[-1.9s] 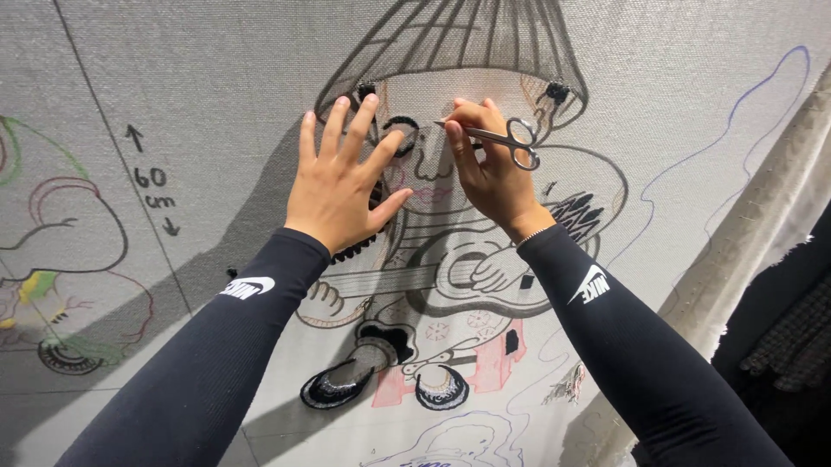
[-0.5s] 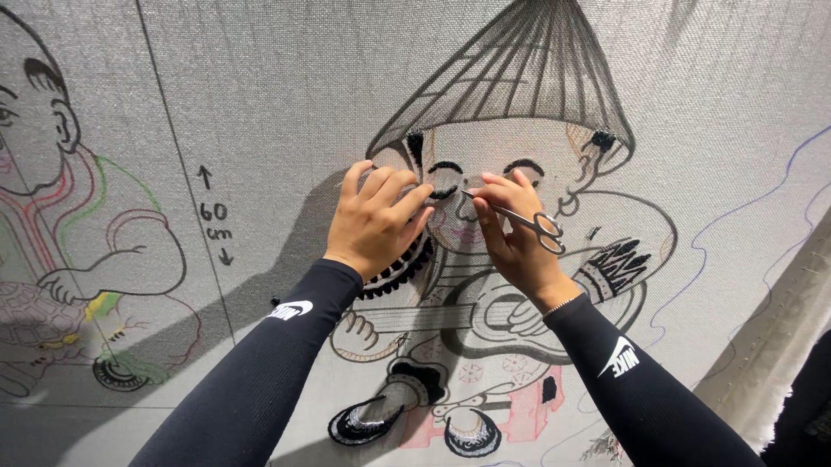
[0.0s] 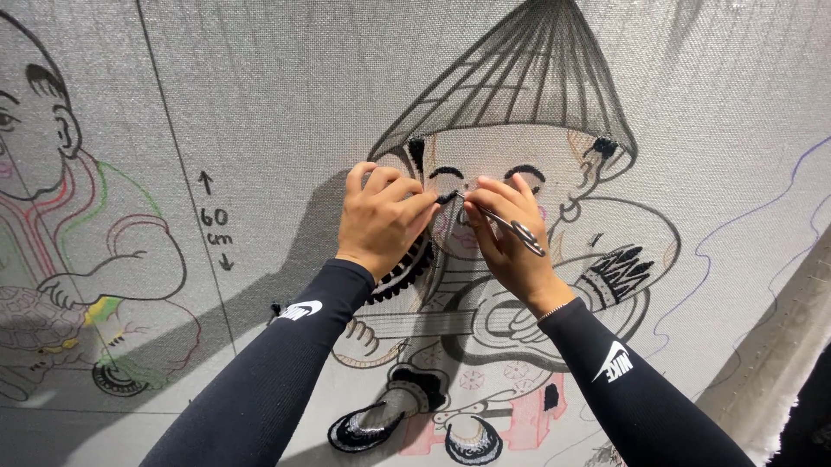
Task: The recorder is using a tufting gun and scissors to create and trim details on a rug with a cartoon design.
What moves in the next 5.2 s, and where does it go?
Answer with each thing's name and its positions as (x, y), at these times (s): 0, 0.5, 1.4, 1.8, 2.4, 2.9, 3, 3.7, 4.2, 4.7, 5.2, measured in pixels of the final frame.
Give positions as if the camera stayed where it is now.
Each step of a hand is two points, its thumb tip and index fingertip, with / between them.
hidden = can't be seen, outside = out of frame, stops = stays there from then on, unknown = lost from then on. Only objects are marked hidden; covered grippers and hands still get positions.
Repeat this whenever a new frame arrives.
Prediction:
small silver scissors: (504, 222) (500, 219) (488, 208) (482, 207) (502, 232) (490, 241) stops
left hand: (436, 205)/(431, 200) (431, 208)/(420, 172) (430, 223)/(432, 180) (428, 227)/(431, 179) (419, 220)/(407, 182) (418, 235)/(430, 211) (421, 238)/(433, 214) (426, 241)/(435, 208) stops
right hand: (469, 208)/(469, 200) (459, 198)/(458, 189) (449, 193)/(447, 186) (447, 192)/(445, 182) (464, 214)/(463, 206) (454, 224)/(452, 217) stops

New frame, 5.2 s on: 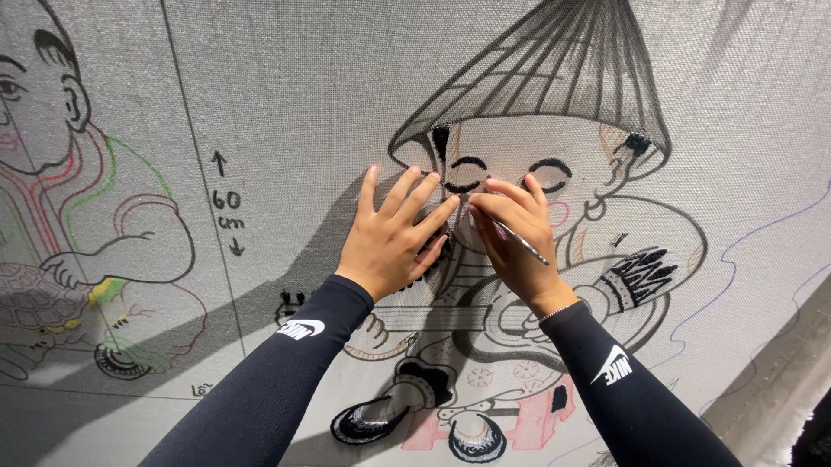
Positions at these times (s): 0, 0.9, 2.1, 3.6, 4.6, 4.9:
small silver scissors: (512, 233) (511, 229) (519, 226) (508, 225) (515, 220) (565, 221)
left hand: (443, 237)/(456, 197) (441, 236)/(452, 192) (441, 237)/(452, 193) (440, 241)/(449, 195) (444, 243)/(456, 192) (446, 222)/(440, 181)
right hand: (475, 213)/(473, 202) (473, 214)/(473, 203) (481, 211)/(478, 201) (470, 210)/(468, 203) (477, 203)/(476, 196) (509, 200)/(508, 192)

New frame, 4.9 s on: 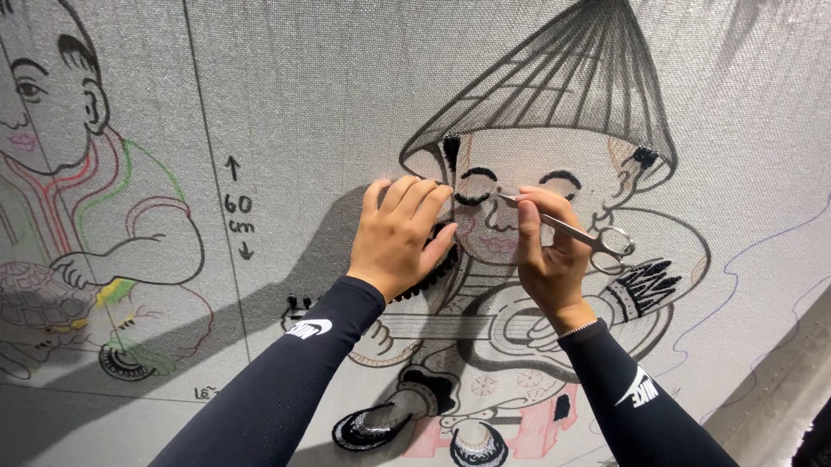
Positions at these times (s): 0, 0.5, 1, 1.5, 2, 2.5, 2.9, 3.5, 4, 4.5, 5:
small silver scissors: (571, 231) (614, 253) (609, 295) (585, 343) (541, 406) (537, 431) (536, 434) (560, 391) (612, 302) (602, 255) (593, 248)
left hand: (455, 230)/(450, 190) (470, 210)/(464, 204) (430, 279)/(402, 234) (450, 337)/(443, 292) (540, 402)/(545, 400) (556, 436)/(556, 436) (561, 436)/(560, 437) (533, 329)/(528, 321) (524, 202)/(533, 195) (526, 209)/(531, 189) (516, 213)/(505, 201)
right hand: (517, 209)/(516, 201) (570, 231)/(565, 221) (588, 302)/(572, 324) (599, 361)/(577, 372) (539, 437)/(523, 398) (528, 462)/(507, 432) (520, 457)/(504, 434) (532, 402)/(525, 395) (574, 287)/(567, 278) (564, 227)/(565, 212) (551, 220)/(551, 208)

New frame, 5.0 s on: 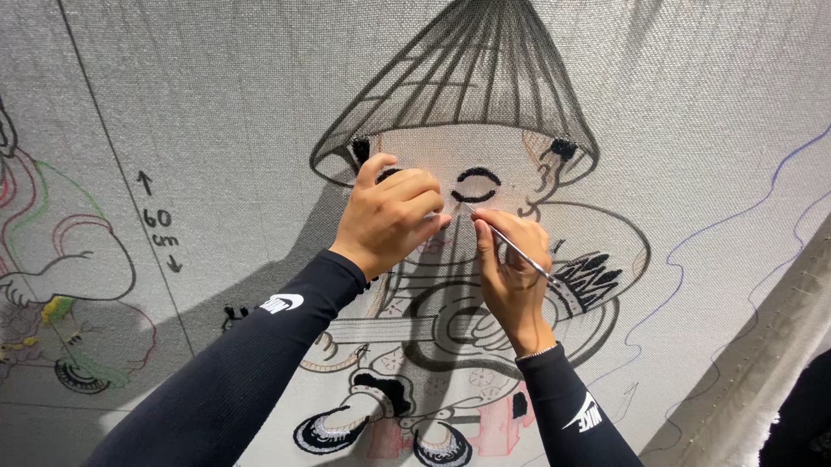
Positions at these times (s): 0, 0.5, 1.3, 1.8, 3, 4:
small silver scissors: (522, 254) (522, 247) (519, 243) (523, 243) (538, 246) (575, 245)
left hand: (449, 220)/(436, 208) (448, 247)/(444, 221) (459, 257)/(468, 208) (459, 255)/(469, 205) (464, 255)/(476, 204) (450, 257)/(458, 197)
right hand: (478, 226)/(478, 214) (487, 229)/(488, 215) (487, 223)/(489, 209) (489, 225)/(490, 212) (502, 223)/(501, 212) (533, 220)/(534, 210)

